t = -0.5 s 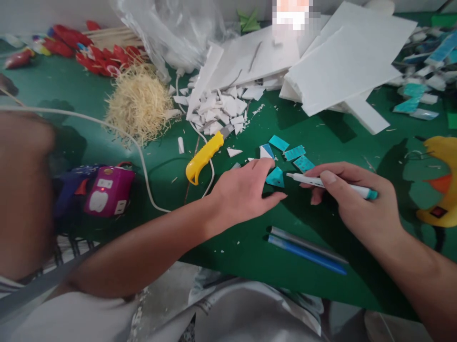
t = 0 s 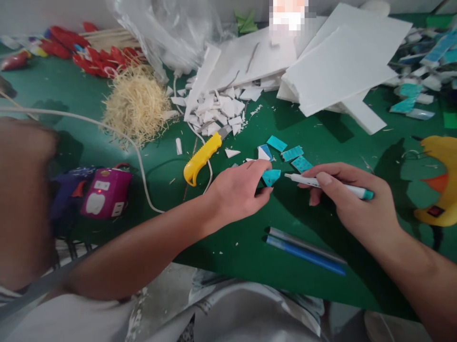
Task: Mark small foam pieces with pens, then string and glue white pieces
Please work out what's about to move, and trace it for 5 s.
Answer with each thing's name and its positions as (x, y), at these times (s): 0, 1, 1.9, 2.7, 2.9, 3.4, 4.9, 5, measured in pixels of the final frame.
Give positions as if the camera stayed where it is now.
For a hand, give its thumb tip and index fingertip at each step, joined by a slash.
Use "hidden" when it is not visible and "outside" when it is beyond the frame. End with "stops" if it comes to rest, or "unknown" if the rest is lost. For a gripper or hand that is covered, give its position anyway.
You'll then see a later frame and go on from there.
white marker with teal end: (329, 185) (329, 183) (325, 182) (338, 188) (350, 189) (354, 188) (349, 192) (350, 192)
small teal foam scrap: (234, 166) (234, 166) (234, 166) (234, 166) hidden hidden (247, 172) (246, 175)
left hand: (262, 188)/(264, 172) (263, 191)/(263, 179) (265, 191)/(264, 177) (266, 193)/(266, 178) (267, 185)/(264, 171) (229, 172)/(223, 178) (240, 175)/(235, 174) (238, 177)/(232, 180)
right hand: (310, 172)/(305, 182) (312, 171)/(306, 180) (308, 172)/(301, 180) (321, 166)/(310, 185) (336, 167)/(321, 183) (341, 172)/(324, 182) (333, 175)/(320, 183) (336, 174)/(323, 185)

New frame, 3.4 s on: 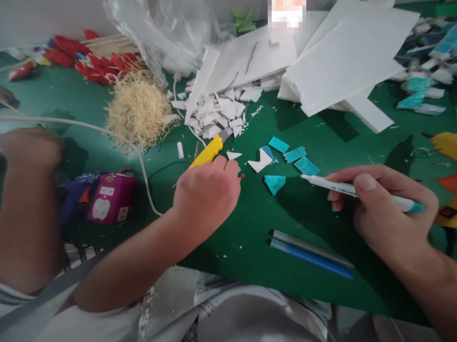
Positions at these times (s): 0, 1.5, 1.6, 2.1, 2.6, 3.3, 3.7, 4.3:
white marker with teal end: (361, 192) (356, 196) (357, 196) (357, 196) (357, 195) (356, 197) (354, 198) (345, 198)
notched white foam piece: (261, 161) (261, 161) (261, 161) (261, 161) (264, 171) (280, 178) (286, 191) (283, 189)
left hand: (231, 176)/(225, 181) (243, 178)/(237, 177) (241, 180)/(234, 183) (252, 185)/(243, 177) (250, 178)/(249, 174) (268, 188)/(266, 179) (269, 199)/(270, 184) (277, 200)/(274, 178)
right hand: (347, 175)/(329, 185) (339, 179)/(324, 187) (341, 178)/(328, 188) (337, 179)/(325, 187) (336, 177)/(324, 185) (334, 179)/(325, 188) (335, 182)/(324, 191) (323, 184)/(315, 190)

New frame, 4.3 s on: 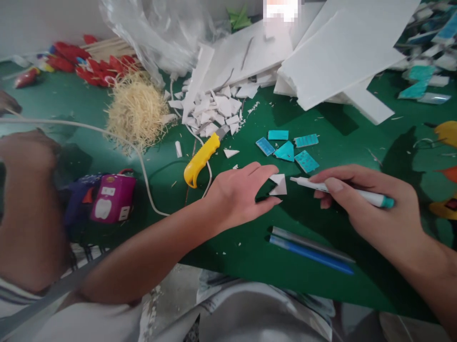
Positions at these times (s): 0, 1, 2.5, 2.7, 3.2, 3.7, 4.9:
white marker with teal end: (341, 191) (336, 192) (338, 199) (329, 189) (329, 190) (334, 192) (334, 189)
right hand: (319, 177)/(312, 184) (313, 172)/(309, 187) (313, 177)/(308, 197) (311, 180)/(306, 187) (311, 180)/(305, 187) (313, 179)/(308, 186) (314, 175)/(309, 184)

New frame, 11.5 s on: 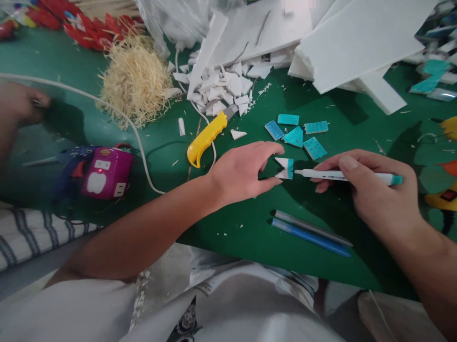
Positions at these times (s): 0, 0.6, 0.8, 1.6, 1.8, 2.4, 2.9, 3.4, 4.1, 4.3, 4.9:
white marker with teal end: (348, 176) (339, 169) (341, 175) (336, 167) (339, 171) (339, 173) (338, 172) (338, 180) (340, 179) (338, 176) (342, 177)
right hand: (333, 156)/(319, 173) (321, 155)/(313, 163) (318, 154)/(311, 175) (317, 155)/(310, 163) (319, 152)/(312, 167) (320, 153)/(312, 173) (323, 154)/(309, 170) (319, 160)/(310, 180) (319, 158)/(312, 180) (321, 155)/(310, 174) (321, 157)/(313, 176)

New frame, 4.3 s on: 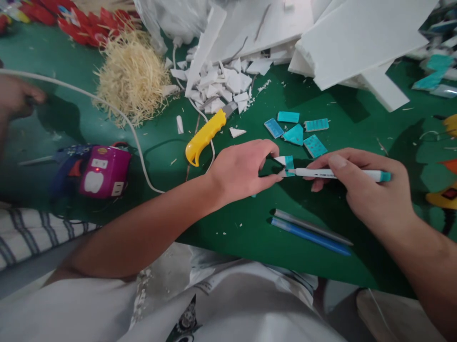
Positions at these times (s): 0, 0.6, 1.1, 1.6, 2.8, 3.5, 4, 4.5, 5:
white marker with teal end: (340, 174) (344, 175) (340, 175) (338, 173) (343, 180) (339, 176) (337, 177) (338, 182) (335, 182)
left hand: (275, 176)/(271, 159) (271, 170)/(274, 157) (274, 163)/(274, 162) stops
right hand: (323, 153)/(311, 172) (322, 155)/(313, 174) (319, 154)/(312, 174) (323, 156)/(312, 172) (319, 161)/(312, 180) (320, 159)/(311, 176) (318, 161)/(308, 175) (319, 166)/(311, 183) (316, 168)/(308, 181)

